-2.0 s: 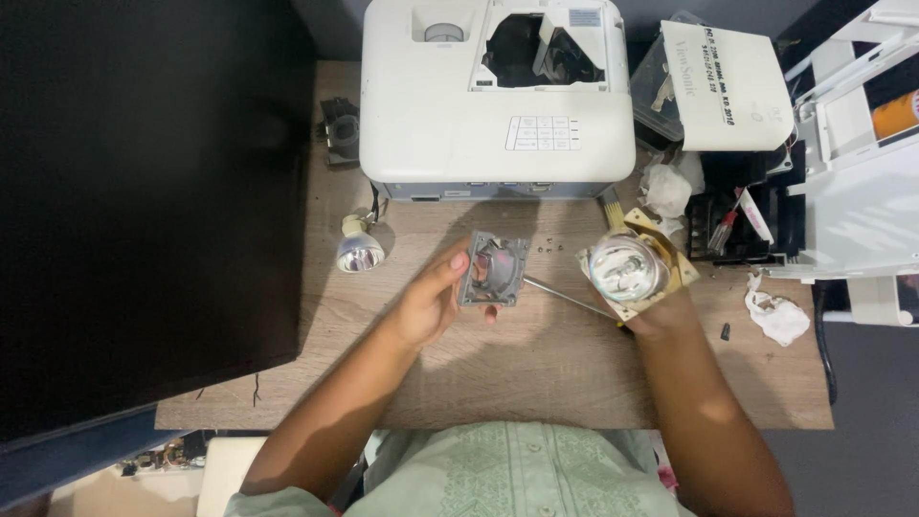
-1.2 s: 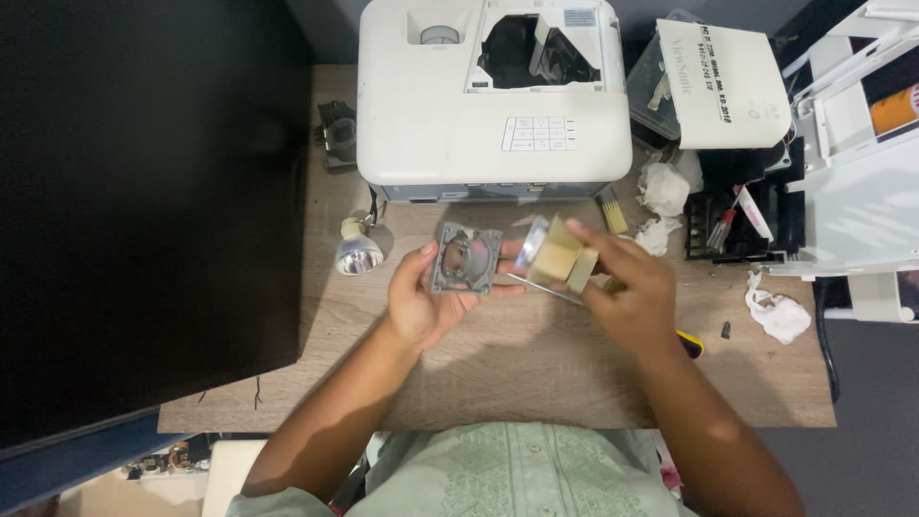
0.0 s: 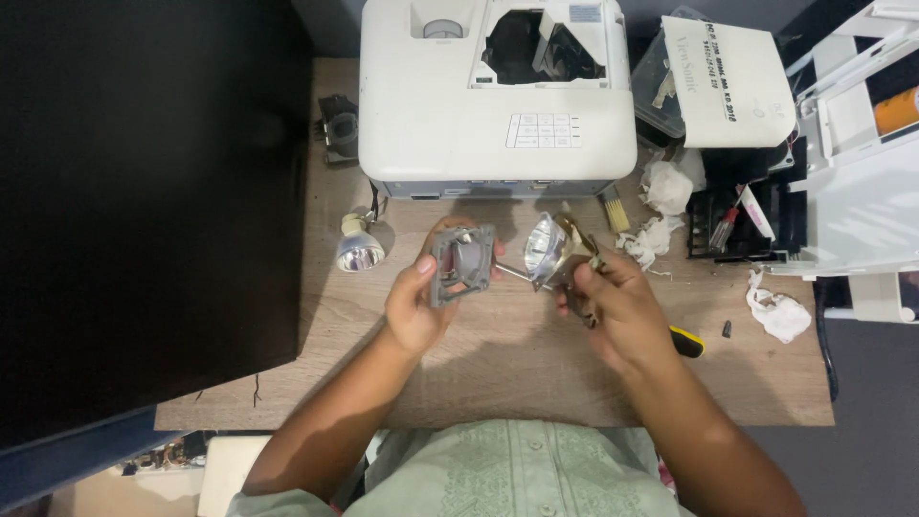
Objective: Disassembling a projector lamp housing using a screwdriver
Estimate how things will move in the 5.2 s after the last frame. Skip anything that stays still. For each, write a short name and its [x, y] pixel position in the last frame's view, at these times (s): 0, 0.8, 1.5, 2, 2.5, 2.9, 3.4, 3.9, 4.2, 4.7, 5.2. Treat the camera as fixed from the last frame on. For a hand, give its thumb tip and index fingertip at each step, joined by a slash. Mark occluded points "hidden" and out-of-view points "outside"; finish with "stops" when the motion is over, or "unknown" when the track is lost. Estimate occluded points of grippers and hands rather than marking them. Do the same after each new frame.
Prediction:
gray square lamp housing frame: [462, 261] [499, 276] [504, 275] [501, 273] [495, 266] [464, 261] [447, 265] [454, 275] [445, 287] [443, 278] [452, 276]
projector bulb in brass bracket with wired connector: [560, 253] [553, 272] [550, 273] [547, 269] [539, 266] [507, 261] [486, 267] [485, 274] [478, 284] [474, 277] [484, 270]
left hand: [427, 263]/[470, 227] [509, 308]/[490, 244] [510, 304]/[500, 251] [510, 304]/[497, 254] [514, 310]/[503, 217] [505, 291]/[477, 224] [466, 275]/[480, 227] [450, 250]/[501, 243] [436, 238]/[504, 237] [439, 240]/[496, 244] [445, 235]/[494, 240]
right hand: [579, 265]/[571, 267] [571, 277]/[565, 283] [561, 278]/[551, 277] [554, 285]/[544, 269] [547, 278]/[540, 259] [518, 283]/[520, 259] [559, 266]/[536, 209] [496, 309]/[494, 246] [484, 308]/[478, 257] [484, 303]/[482, 245] [498, 310]/[497, 237]

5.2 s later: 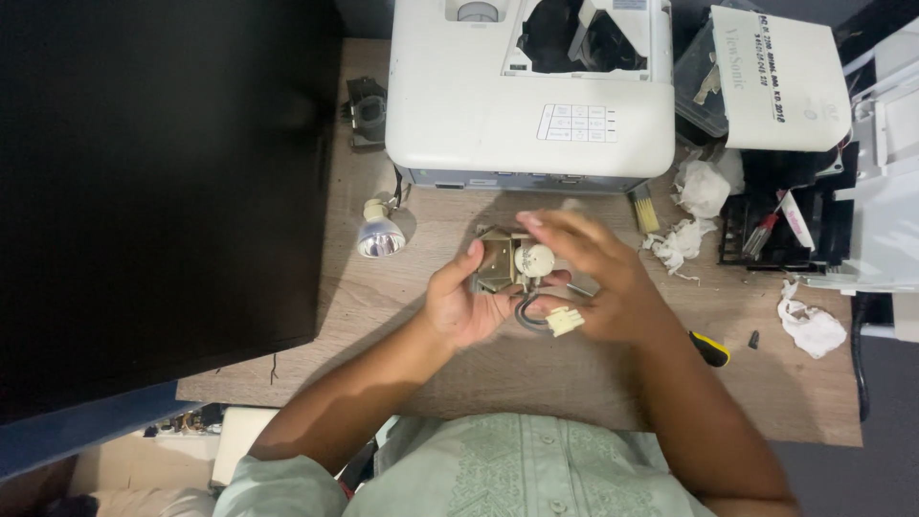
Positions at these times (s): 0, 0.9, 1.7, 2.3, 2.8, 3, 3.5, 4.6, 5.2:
gray square lamp housing frame: [478, 264] hidden hidden hidden hidden hidden hidden hidden [454, 226]
projector bulb in brass bracket with wired connector: [511, 260] [493, 272] [490, 270] [490, 268] [497, 271] [499, 270] [498, 264] [468, 252] [463, 265]
left hand: [474, 223]/[524, 230] [465, 244]/[510, 244] [457, 217]/[525, 236] [471, 219]/[523, 235] [471, 222]/[516, 238] [473, 224]/[516, 240] [471, 226]/[508, 247] [427, 227]/[487, 206] [420, 252]/[468, 213]
right hand: [526, 302]/[530, 227] [503, 327]/[524, 237] [515, 309]/[522, 246] [517, 306]/[526, 243] [504, 311]/[515, 241] [505, 307]/[522, 242] [502, 308]/[517, 241] [544, 255]/[547, 264] [501, 295]/[497, 283]

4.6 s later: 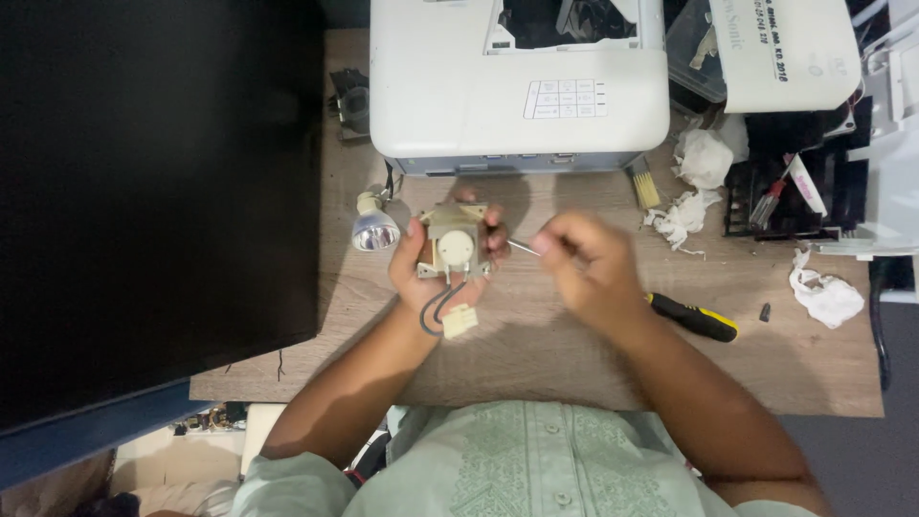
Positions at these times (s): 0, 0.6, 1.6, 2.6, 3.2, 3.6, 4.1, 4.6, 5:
gray square lamp housing frame: hidden [439, 215] [438, 221] [433, 219] [443, 230] [446, 222] [492, 223] stops
projector bulb in brass bracket with wired connector: [455, 241] [451, 255] [459, 258] [455, 251] [469, 258] [477, 248] [522, 242] [511, 251] [506, 253]
left hand: [412, 219]/[472, 194] [404, 244]/[453, 201] [417, 254]/[452, 201] [410, 238]/[445, 200] [437, 258]/[452, 203] [439, 248]/[456, 194] [477, 225]/[493, 196] [504, 228]/[501, 205] [500, 225]/[494, 210]
right hand: [534, 240]/[537, 249] [493, 283]/[489, 271] [497, 270]/[493, 262] [495, 263]/[501, 251] [505, 257]/[508, 245] [510, 247]/[508, 235] [554, 228]/[553, 215] [536, 226]/[541, 201] [528, 228]/[534, 204]

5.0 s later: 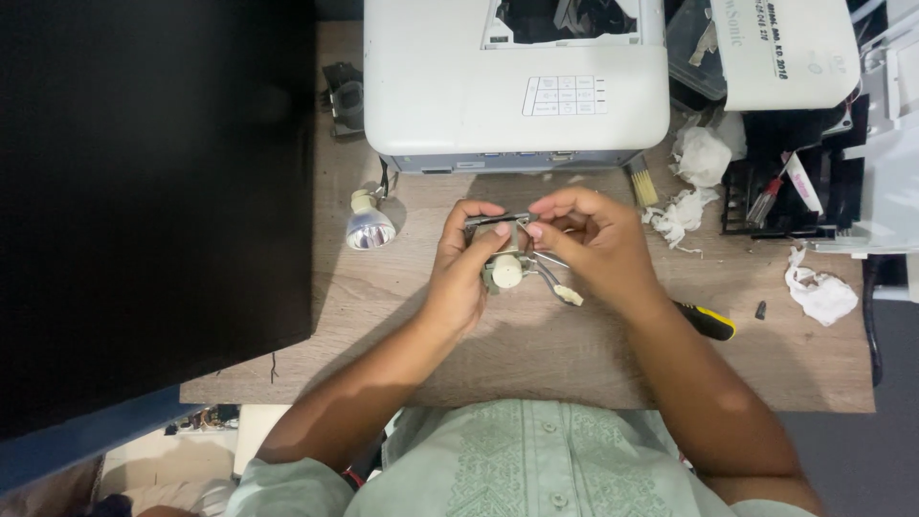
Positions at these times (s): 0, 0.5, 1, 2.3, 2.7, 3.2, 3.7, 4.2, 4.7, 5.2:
gray square lamp housing frame: [494, 221] [487, 220] [487, 215] [485, 192] [531, 202] [504, 235] [485, 225] [481, 235] [490, 236] [490, 237]
projector bulb in brass bracket with wired connector: [507, 254] [503, 251] [502, 253] [521, 214] [574, 212] [543, 233] [527, 216] [523, 225] [529, 228] [531, 232]
left hand: [501, 226]/[495, 210] [504, 229]/[491, 210] [480, 211]/[480, 204] [482, 222]/[473, 190] [547, 251]/[525, 145] [532, 286]/[508, 194] [526, 264]/[489, 181] [529, 275]/[486, 191] [534, 285]/[501, 192] [534, 284]/[505, 194]
right hand: [530, 229]/[536, 204] [528, 226]/[538, 214] [502, 279]/[500, 239] [490, 252]/[532, 183] [546, 252]/[564, 175] [536, 272]/[545, 194] [535, 265]/[557, 191] [546, 257]/[571, 222] [548, 255]/[555, 223] [546, 261]/[585, 208]

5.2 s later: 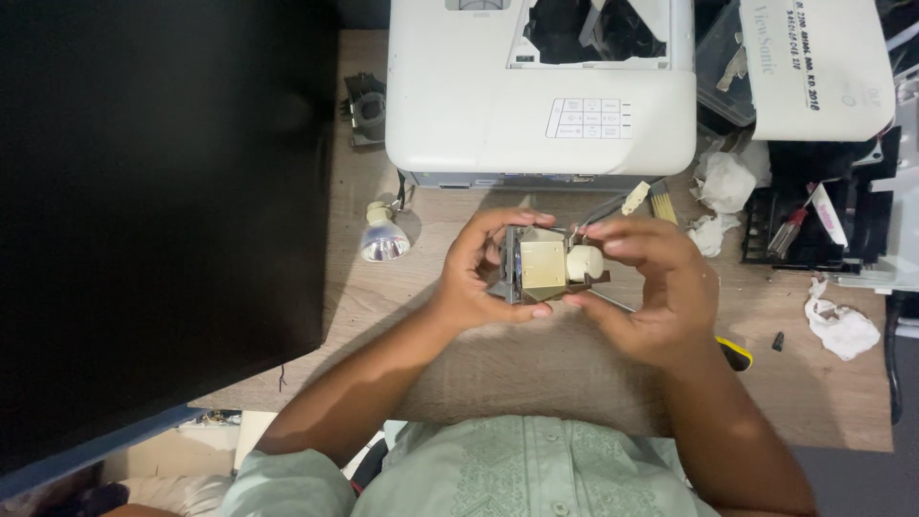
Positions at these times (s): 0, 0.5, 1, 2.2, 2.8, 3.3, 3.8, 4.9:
projector bulb in brass bracket with wired connector: [553, 263] [551, 266] [550, 263] [550, 254] [545, 273] [543, 278] [533, 273] [530, 265]
left hand: [552, 315]/[527, 221] [551, 323]/[531, 220] [555, 317]/[532, 216] [555, 305]/[528, 213] [551, 319]/[548, 216] [530, 354]/[556, 227] [493, 315]/[553, 235] [490, 291]/[514, 232]
right hand: [567, 295]/[611, 244] [572, 301]/[651, 249] [569, 300]/[647, 250] [562, 283]/[588, 229] [549, 311]/[593, 277] [550, 315]/[569, 279] [541, 306]/[543, 284] [541, 300]/[547, 255]

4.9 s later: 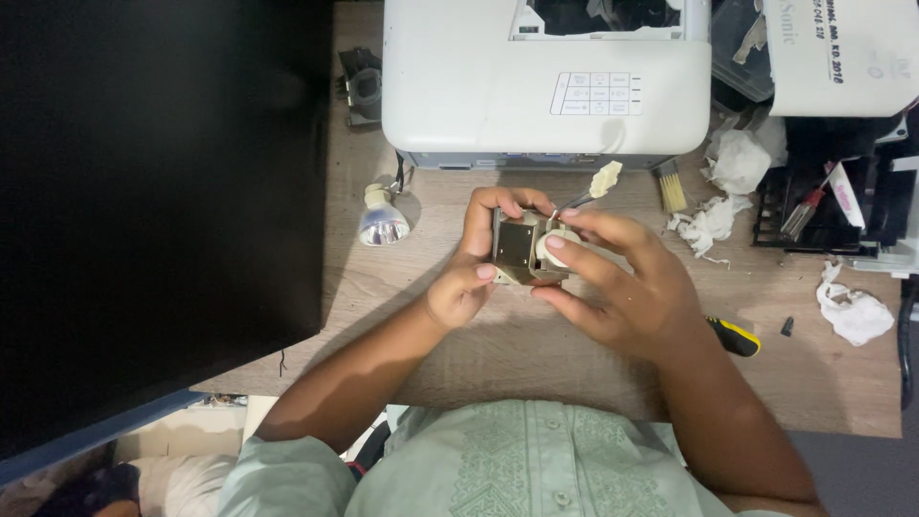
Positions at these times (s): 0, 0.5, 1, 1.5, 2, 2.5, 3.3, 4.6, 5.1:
gray square lamp housing frame: [497, 244] [499, 241] [494, 239] [498, 244] [508, 241] [516, 233] [509, 229] [518, 238] [505, 236]
projector bulb in brass bracket with wired connector: [531, 248] [535, 246] [536, 238] [542, 238] [550, 223] [557, 213] [549, 214] [563, 224] [553, 228]
left hand: [490, 276]/[515, 214] [493, 279]/[515, 214] [496, 276]/[510, 206] [543, 295]/[514, 211] [556, 269]/[525, 199] [564, 264]/[523, 179] [558, 263]/[518, 172] [559, 258]/[532, 188] [537, 253]/[520, 184]
right hand: [543, 284]/[549, 238] [547, 283]/[548, 236] [525, 287]/[597, 199] [527, 264]/[564, 207] [542, 255]/[573, 203] [556, 234]/[563, 220] [567, 240]/[603, 197] [592, 220]/[617, 217] [575, 231]/[603, 223]

